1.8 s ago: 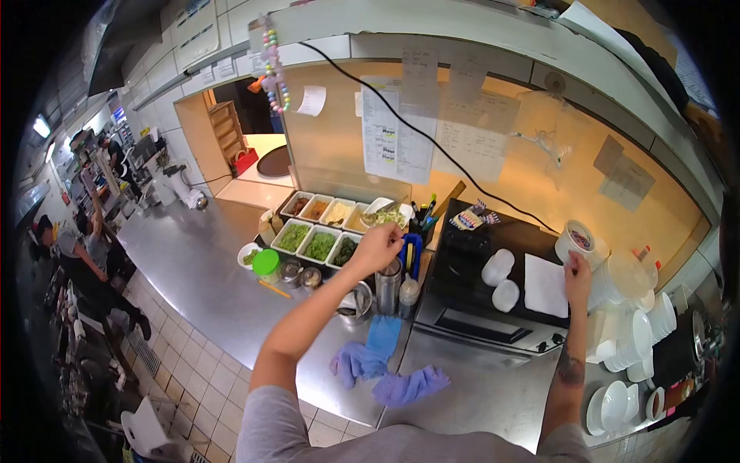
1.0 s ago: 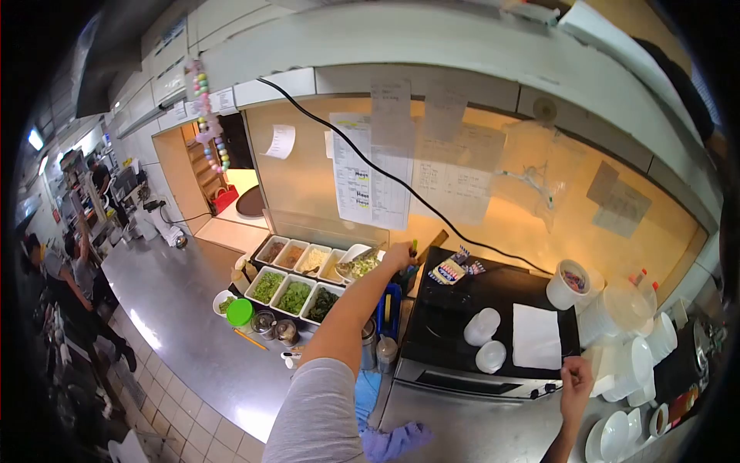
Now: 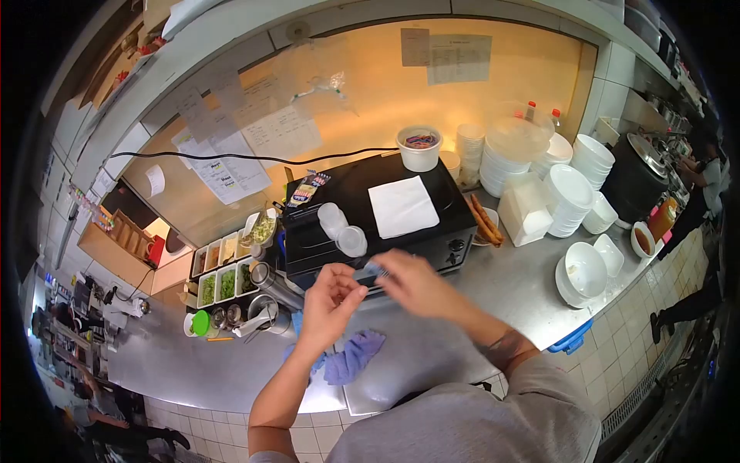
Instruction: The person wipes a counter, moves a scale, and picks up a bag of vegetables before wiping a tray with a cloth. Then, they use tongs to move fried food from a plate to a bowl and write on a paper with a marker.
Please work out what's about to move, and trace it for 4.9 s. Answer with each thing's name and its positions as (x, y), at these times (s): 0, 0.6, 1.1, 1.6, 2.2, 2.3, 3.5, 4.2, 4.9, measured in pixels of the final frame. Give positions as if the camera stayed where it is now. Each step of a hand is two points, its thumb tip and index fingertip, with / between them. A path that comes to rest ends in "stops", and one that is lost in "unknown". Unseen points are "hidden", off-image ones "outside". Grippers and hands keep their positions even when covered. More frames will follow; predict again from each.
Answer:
black marker: (368, 273) (442, 208) (468, 245) (457, 190) (447, 153) (451, 146) (468, 119) (427, 170) (396, 201)
white paper towel: (402, 207) (403, 206) (418, 227) (439, 210) (417, 206) (415, 207) (407, 217) stops
left hand: (363, 286)/(355, 280) (397, 290)/(392, 287) (409, 221)/(416, 201) (416, 219)/(430, 166) (370, 209)/(363, 175) (378, 212)/(374, 179) (441, 220)/(436, 234) (393, 236)/(377, 222) (390, 240)/(371, 221)
right hand: (381, 283)/(377, 263) (439, 218)/(437, 209) (459, 260)/(448, 248) (479, 179)/(455, 183) (442, 172)/(448, 152) (445, 163)/(454, 149) (479, 105)/(471, 108) (414, 170)/(413, 174) (382, 210)/(391, 207)

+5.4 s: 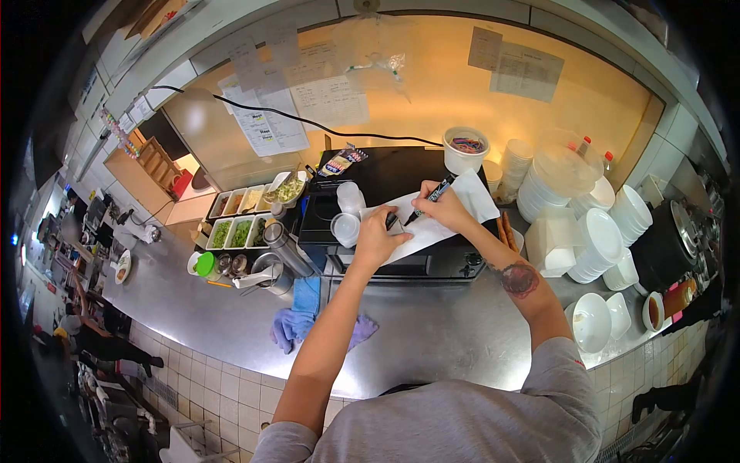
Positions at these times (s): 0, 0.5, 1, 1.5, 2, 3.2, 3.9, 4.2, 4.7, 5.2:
black marker: (429, 200) (438, 195) (439, 197) (443, 195) (448, 192) (460, 184) (464, 192) (472, 190) (465, 188) (477, 184)
black marker cap: (391, 220) (390, 220) (391, 220) (390, 220) (390, 220) (392, 218) (426, 205) stops
left hand: (409, 238)/(395, 212) (409, 237)/(394, 211) (409, 237)/(395, 212) (409, 236)/(395, 211) (409, 236)/(395, 211) (409, 235)/(396, 208) (440, 230)/(432, 197) stops
right hand: (414, 202)/(425, 203) (420, 196)/(432, 200) (422, 199)/(434, 202) (428, 196)/(439, 199) (431, 192)/(442, 196) (447, 182)/(456, 187) (449, 191)/(460, 195) (456, 190)/(466, 193) (452, 188)/(461, 191) (461, 182)/(471, 187)

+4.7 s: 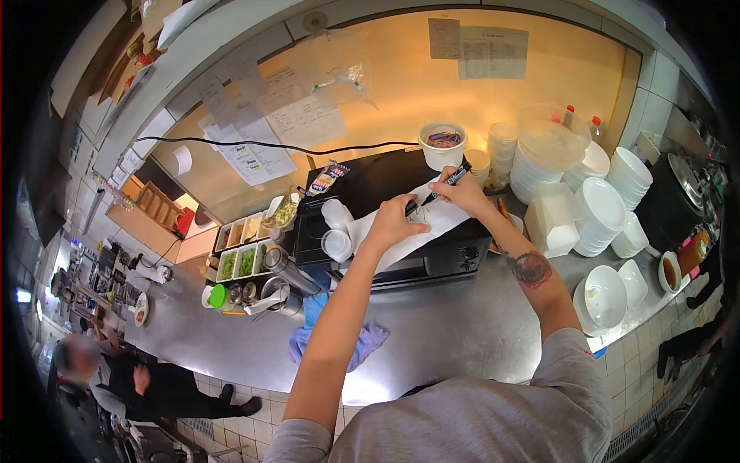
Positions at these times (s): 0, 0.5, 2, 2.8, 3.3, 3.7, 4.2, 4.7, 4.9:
black marker: (446, 184) (457, 177) (441, 190) (334, 322) (344, 287) (390, 296) (517, 276) (489, 303) (465, 316)
white paper towel: (417, 219) (417, 219) (417, 219) (387, 231) (412, 222) (449, 232) (512, 230) (501, 226) (502, 224)
left hand: (428, 231)/(415, 199) (427, 231)/(413, 199) (433, 226)/(415, 225) (352, 333)/(351, 334) (365, 293)/(364, 297) (417, 289)/(410, 303) (530, 286)/(529, 291) (501, 313)/(502, 316) (479, 325)/(480, 328)
right hand: (433, 186)/(443, 187) (441, 179)/(452, 182) (419, 193)/(436, 197) (421, 200)/(434, 199) (469, 197)/(484, 194) (494, 178)/(492, 173) (508, 180)/(504, 179) (503, 182)/(501, 178) (504, 190)/(505, 174)

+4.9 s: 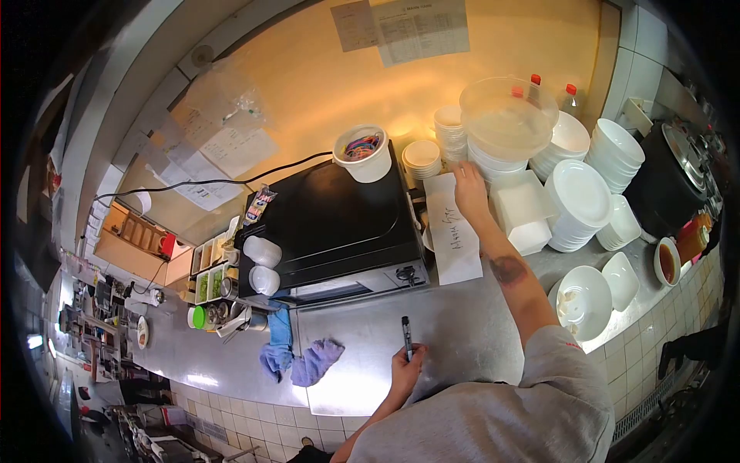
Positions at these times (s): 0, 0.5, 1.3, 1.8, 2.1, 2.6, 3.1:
black marker: (407, 338) (434, 323) (486, 277) (423, 348) (354, 405) (275, 428) (215, 353)
white paper towel: (452, 228) (452, 229) (453, 229) (452, 247) stops
left hand: (422, 347)/(425, 349) (441, 331)/(440, 332) (483, 286)/(485, 267) (429, 355)/(425, 354) (361, 403)/(356, 396) (285, 428)/(255, 412) (287, 437)/(276, 431)
right hand: (453, 188)/(452, 170) (445, 226)/(452, 192) (444, 200)/(457, 198) (453, 300)/(447, 276) (352, 423)/(343, 409) (265, 441)/(265, 434) (214, 352)/(209, 349)

